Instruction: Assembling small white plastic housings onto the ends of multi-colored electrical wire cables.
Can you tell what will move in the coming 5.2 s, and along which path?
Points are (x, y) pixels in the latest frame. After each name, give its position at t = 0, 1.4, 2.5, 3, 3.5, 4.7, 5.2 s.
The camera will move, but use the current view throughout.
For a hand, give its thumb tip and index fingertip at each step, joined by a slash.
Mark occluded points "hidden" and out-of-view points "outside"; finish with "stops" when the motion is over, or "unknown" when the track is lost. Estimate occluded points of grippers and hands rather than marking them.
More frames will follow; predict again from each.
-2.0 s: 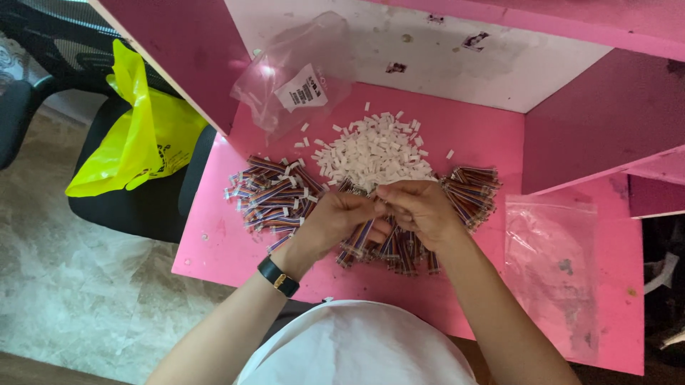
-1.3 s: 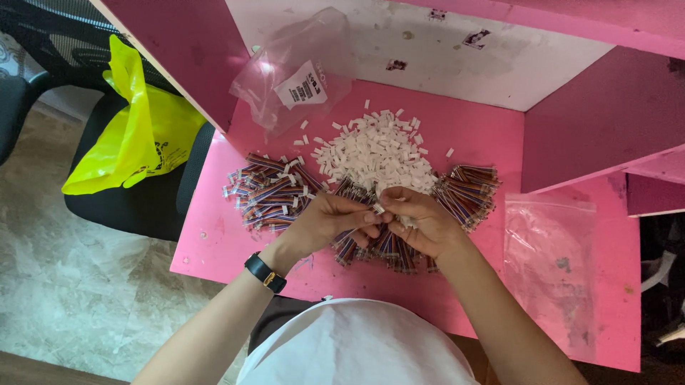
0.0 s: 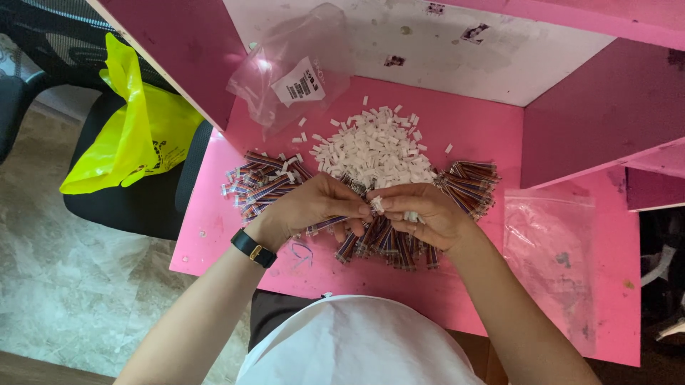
multi-colored ribbon cable: (334, 221) (333, 213) (330, 208) (360, 197) (357, 199) hidden hidden
multi-colored ribbon cable: hidden hidden hidden hidden hidden (355, 232) (364, 209)
small white plastic housing: (377, 203) (370, 202) (364, 198) (372, 194) (368, 196) hidden hidden
left hand: (366, 212)/(369, 215) (365, 211)/(365, 215) (353, 201)/(351, 213) (361, 199)/(361, 194) (356, 201)/(356, 196) (347, 243)/(342, 247) (364, 186)/(369, 192)
right hand: (389, 206)/(376, 195) (375, 210)/(372, 197) (371, 203)/(369, 193) (379, 195)/(374, 186) (374, 200)/(370, 189) (373, 233)/(388, 252) (363, 233)/(369, 247)

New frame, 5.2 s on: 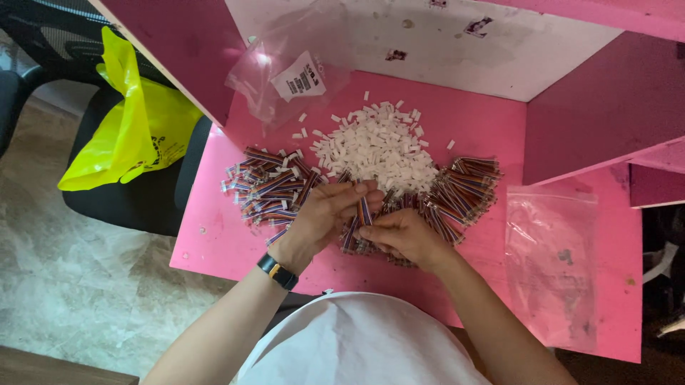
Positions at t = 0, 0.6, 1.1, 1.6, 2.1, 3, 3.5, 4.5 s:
multi-colored ribbon cable: (364, 209) (359, 224) (348, 235) (341, 230) (329, 228) (331, 226) (333, 228) (336, 220)
small white plastic housing: hidden hidden (384, 212) (376, 202) (376, 215) (376, 214) (372, 214) (371, 209)
left hand: (364, 185)/(369, 191) (374, 202)/(379, 206) (373, 222)/(381, 220) (366, 212)/(374, 215) (363, 219)/(364, 225) (364, 224)/(366, 226) (366, 220)/(366, 225) (365, 214)/(367, 227)
right hand: (363, 232)/(369, 246) (384, 188)/(379, 189) (389, 207)/(373, 199) (385, 209)/(373, 204) (388, 216)/(376, 206) (388, 217)/(379, 204) (379, 221)/(375, 208) (374, 220)/(373, 206)

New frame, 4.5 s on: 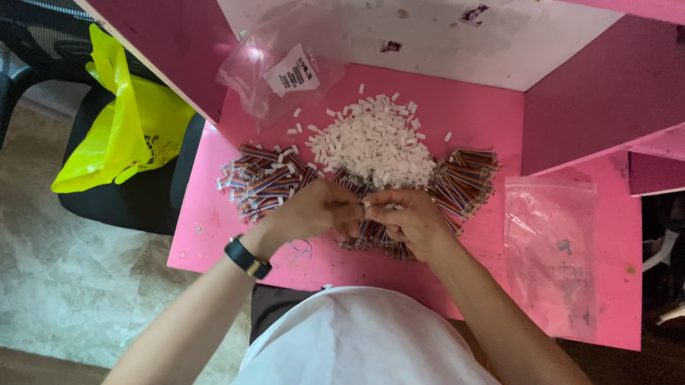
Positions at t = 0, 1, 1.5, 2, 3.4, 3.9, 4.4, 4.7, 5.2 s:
multi-colored ribbon cable: (332, 216) (334, 210) (361, 200) (293, 185) hidden hidden hidden hidden hidden
multi-colored ribbon cable: hidden hidden hidden hidden (371, 219) (349, 216) (353, 225) (353, 230) (338, 231)
small white plastic housing: hidden hidden hidden hidden hidden (395, 195) (376, 196) (380, 205) (382, 212)
handful of white plastic housings: hidden hidden hidden hidden hidden (416, 209) (406, 225) (419, 226) (423, 223)
left hand: (361, 210)/(364, 223) (351, 214)/(355, 221) (361, 200)/(360, 200) (310, 180)/(307, 175) (380, 205)/(383, 213) (364, 195)/(368, 196) (368, 209)/(374, 204) (369, 217)/(377, 212) (371, 221)/(371, 223)
right hand: (371, 216)/(369, 202) (370, 213)/(368, 199) (377, 201)/(373, 189) (397, 188)/(391, 188) (387, 182)/(380, 190) (402, 191)/(389, 183) (387, 204)/(380, 194) (390, 213)/(382, 213) (395, 210)/(382, 200)

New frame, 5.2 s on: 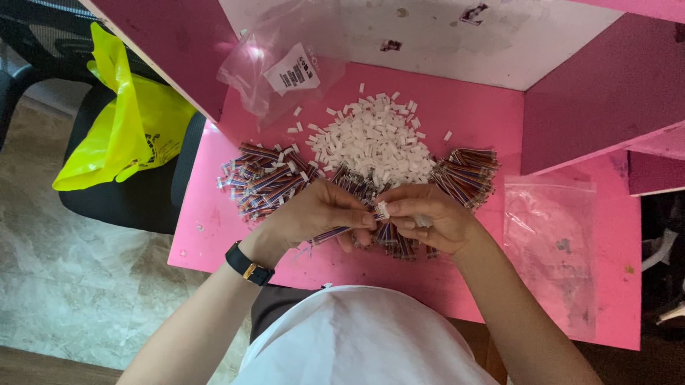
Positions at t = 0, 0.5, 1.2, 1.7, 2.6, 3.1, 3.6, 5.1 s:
multi-colored ribbon cable: (338, 230) (337, 227) (340, 218) (342, 209) (351, 200) hidden hidden hidden
multi-colored ribbon cable: hidden hidden hidden hidden hidden hidden (369, 231) (355, 219)
small white plastic housing: (382, 211) (381, 208) (378, 204) (373, 202) (365, 197) hidden hidden hidden
handful of white plastic housings: (423, 221) (419, 215) (414, 206) (407, 206) (417, 212) (422, 215) hidden (407, 220)
left hand: (370, 220)/(371, 222) (370, 220)/(372, 220) (369, 210)/(370, 217) (360, 207)/(363, 218) (358, 202)/(348, 207) (333, 230)/(331, 235) (369, 248)/(367, 234) (372, 199)/(380, 199)
right hand: (394, 209)/(382, 199) (393, 211)/(382, 196) (383, 212)/(378, 199) (376, 207)/(374, 196) (370, 202)/(367, 192) (411, 179)/(404, 188) (375, 234)/(375, 240) (396, 195)/(384, 187)

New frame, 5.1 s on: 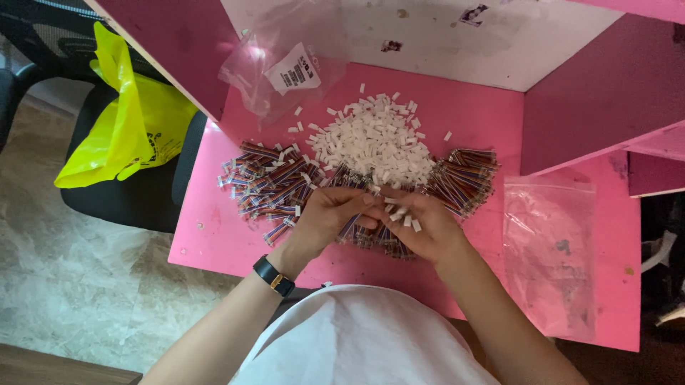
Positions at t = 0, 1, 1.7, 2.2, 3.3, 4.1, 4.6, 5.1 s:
multi-colored ribbon cable: (354, 218) (338, 235) (337, 230) (336, 229) (336, 229) (336, 229) (338, 227) (342, 217)
small white plastic housing: (390, 200) (381, 218) (380, 216) (380, 216) (381, 217) (377, 217) (377, 218) (376, 209)
handful of white plastic housings: (406, 219) (415, 232) (413, 229) (414, 230) (418, 231) (415, 234) (416, 235) (407, 211)
left hand: (371, 198)/(379, 198) (365, 227)/(369, 231) (367, 223)/(371, 229) (367, 225)/(371, 225) (369, 222)/(373, 227) (368, 226)/(366, 230) (367, 226)/(369, 228) (366, 215)/(371, 225)
right hand: (395, 195)/(383, 186) (391, 219)/(378, 211) (390, 216)/(379, 206) (390, 215)/(378, 205) (392, 219)/(382, 208) (390, 220)/(379, 210) (387, 222)/(379, 212) (380, 217)/(377, 206)

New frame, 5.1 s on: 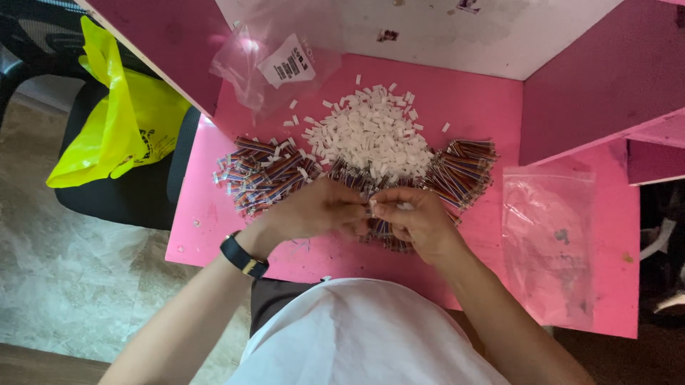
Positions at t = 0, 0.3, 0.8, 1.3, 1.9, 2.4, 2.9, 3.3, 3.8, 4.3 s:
multi-colored ribbon cable: (338, 214) (339, 211) (343, 204) (305, 186) hidden hidden hidden hidden hidden hidden
multi-colored ribbon cable: hidden hidden hidden hidden (370, 219) (371, 194) (365, 217) (343, 216) (342, 228) (337, 224)
handful of white plastic housings: (405, 206) (402, 210) (394, 207) hidden hidden hidden hidden (402, 213) (402, 225) (407, 229)
left hand: (362, 211)/(368, 221) (356, 212)/(354, 230) (352, 212)/(349, 220) (323, 193)/(326, 185) (374, 221)/(365, 230) (377, 203)/(380, 204) (373, 208)/(382, 209) (359, 196)/(366, 199) (367, 211)/(372, 212) (364, 215)/(372, 216)
right hand: (377, 212)/(374, 202) (372, 215)/(370, 205) (365, 213)/(364, 201) (393, 188)/(386, 188) (379, 226)/(378, 231) (373, 221)/(371, 234) (366, 186)/(365, 192) (395, 199)/(384, 186) (380, 210)/(373, 202) (386, 218)/(374, 207)

